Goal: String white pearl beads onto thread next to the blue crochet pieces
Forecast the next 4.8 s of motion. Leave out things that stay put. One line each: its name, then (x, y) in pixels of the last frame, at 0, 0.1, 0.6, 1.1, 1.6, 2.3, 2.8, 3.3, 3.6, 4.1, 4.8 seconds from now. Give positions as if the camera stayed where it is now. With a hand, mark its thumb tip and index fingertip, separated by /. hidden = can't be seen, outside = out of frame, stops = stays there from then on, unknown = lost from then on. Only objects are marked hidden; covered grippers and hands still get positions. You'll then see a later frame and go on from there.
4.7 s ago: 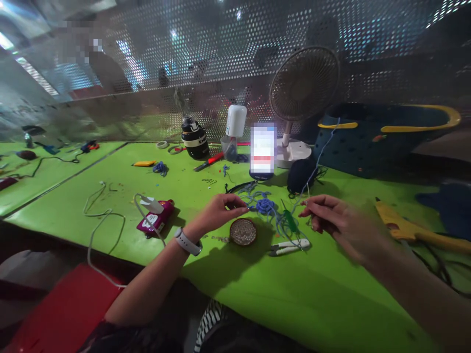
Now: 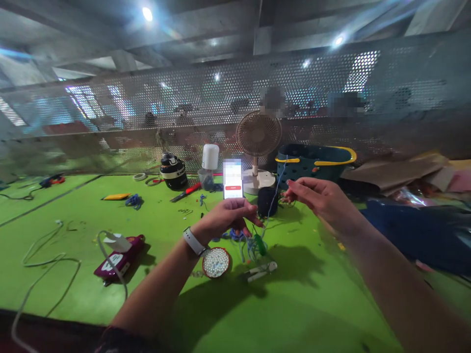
thin green thread with needle: (274, 206) (275, 206) (278, 202) (279, 204) (279, 198) (282, 209) (279, 203) (277, 201) (277, 196) (256, 213) (266, 206)
left hand: (258, 207)/(252, 214) (258, 207)/(253, 214) (258, 213)/(253, 218) (258, 220)/(255, 224) (257, 217)/(257, 217) (281, 227)/(281, 228) (266, 221)/(261, 224) (256, 217)/(255, 218) (238, 186)/(242, 196) (226, 180)/(228, 178) (251, 206)/(249, 209)
right hand: (288, 183)/(286, 194) (290, 181)/(287, 193) (296, 178)/(294, 189) (298, 176)/(297, 188) (298, 178)/(296, 190) (286, 184)/(285, 197) (289, 178)/(292, 189) (289, 178)/(292, 187) (281, 183)/(281, 192) (257, 209)/(261, 221) (272, 205)/(280, 219)

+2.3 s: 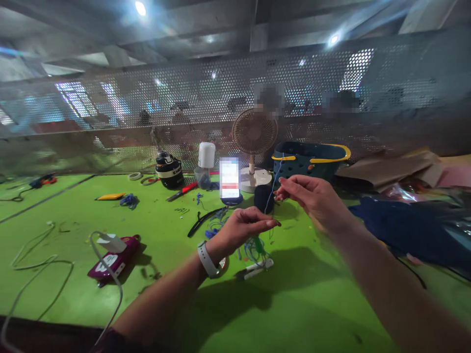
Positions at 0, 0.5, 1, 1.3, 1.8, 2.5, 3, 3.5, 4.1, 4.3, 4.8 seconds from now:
thin green thread with needle: (277, 206) (274, 200) (272, 198) (272, 193) (252, 210) (261, 204) (262, 199) (261, 204) (246, 218) (247, 219) (250, 222)
left hand: (276, 224)/(277, 225) (261, 218)/(256, 222) (251, 214)/(250, 216) (233, 184)/(237, 194) (221, 178)/(223, 176) (246, 204)/(245, 207) (243, 203)/(244, 205) (240, 219)/(234, 221) (229, 226)/(218, 226) (226, 231)/(223, 216) (240, 236)/(241, 228)
right hand: (280, 181)/(279, 194) (283, 175)/(287, 186) (284, 175)/(286, 184) (276, 180)/(276, 189) (253, 207)/(257, 218) (267, 202)/(275, 216) (272, 197)/(278, 208) (269, 193)/(272, 206) (254, 208)/(261, 220) stops

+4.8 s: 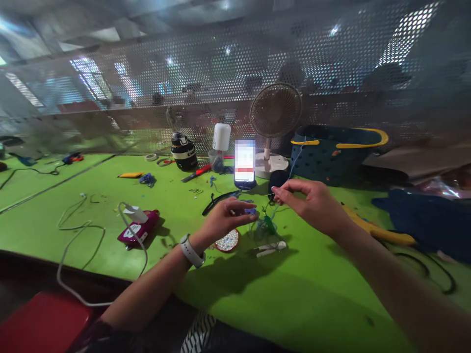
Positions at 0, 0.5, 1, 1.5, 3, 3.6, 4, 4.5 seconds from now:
thin green thread with needle: (268, 204) (276, 206) (281, 202) (250, 206) (262, 205) (274, 205) (272, 209) (275, 210)
left hand: (257, 217)/(257, 209) (277, 224)/(274, 224) (268, 237)/(260, 236) (220, 186)/(225, 179) (244, 217)/(240, 220) (253, 220)/(246, 222) (254, 224)/(245, 228) (256, 222)/(260, 219)
right hand: (274, 190)/(278, 203) (279, 188)/(281, 201) (293, 174)/(293, 185) (260, 213)/(266, 225) (271, 199)/(278, 211) (285, 197)/(289, 209) (282, 202)/(286, 214) (284, 201)/(287, 213)

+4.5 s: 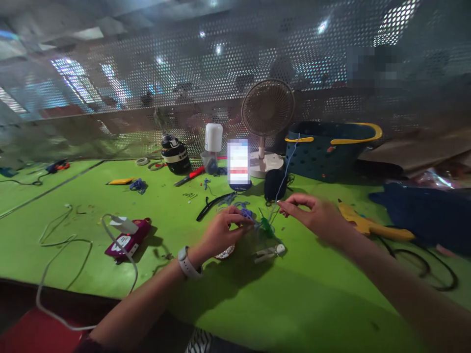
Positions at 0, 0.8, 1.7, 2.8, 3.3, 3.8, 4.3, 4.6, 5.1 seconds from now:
thin green thread with needle: (271, 213) (281, 211) (287, 215) (266, 214) (273, 223) (277, 213) stops
left hand: (252, 226)/(256, 223) (280, 234)/(278, 235) (278, 243)/(277, 245) (245, 198)/(248, 193) (258, 215)/(254, 221) (258, 218)/(254, 221) (255, 221)/(257, 219) (255, 220)/(255, 223) (259, 223)/(249, 225)
right hand: (279, 203)/(283, 216) (286, 195)/(288, 206) (295, 187)/(294, 197) (278, 224)/(280, 235) (286, 234)/(288, 247) (289, 214)/(290, 224) (291, 200)/(293, 212) stops

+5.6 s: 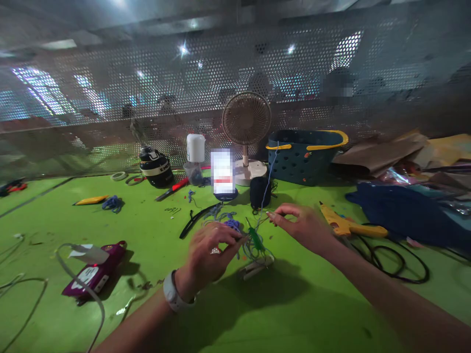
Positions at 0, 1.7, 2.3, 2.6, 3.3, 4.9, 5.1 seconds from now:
thin green thread with needle: (259, 225) hidden (291, 237) (290, 237) (279, 248) (280, 233) (282, 233)
left hand: (244, 240)/(236, 246) (230, 262)/(239, 249) (212, 261)/(219, 264) (213, 260)/(216, 261) unknown

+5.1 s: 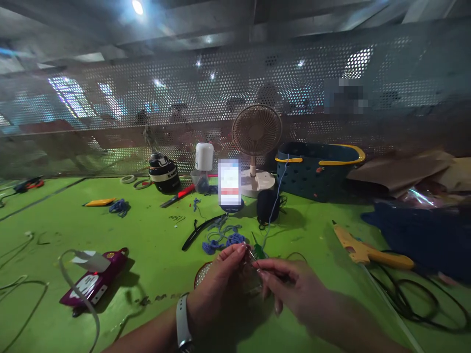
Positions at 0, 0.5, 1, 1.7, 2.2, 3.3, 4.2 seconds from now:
thin green thread with needle: (293, 256) (292, 256) (281, 256) (271, 273) (294, 285) (296, 249) (273, 313)
white pearl bead: (247, 247) (247, 250) (261, 259) (283, 269) (303, 278) hidden hidden
left hand: (244, 249)/(246, 251) (244, 250)/(244, 249) (256, 262)/(255, 261) (263, 267)/(261, 267) (265, 268)/(261, 272) (230, 317)/(228, 328) (209, 276)/(213, 276)
right hand: (257, 273)/(247, 266) (258, 274)/(249, 272) (255, 262)/(260, 263) (260, 251)/(255, 255) (283, 228)/(284, 238) (331, 197)/(330, 195) (273, 250)/(265, 251)

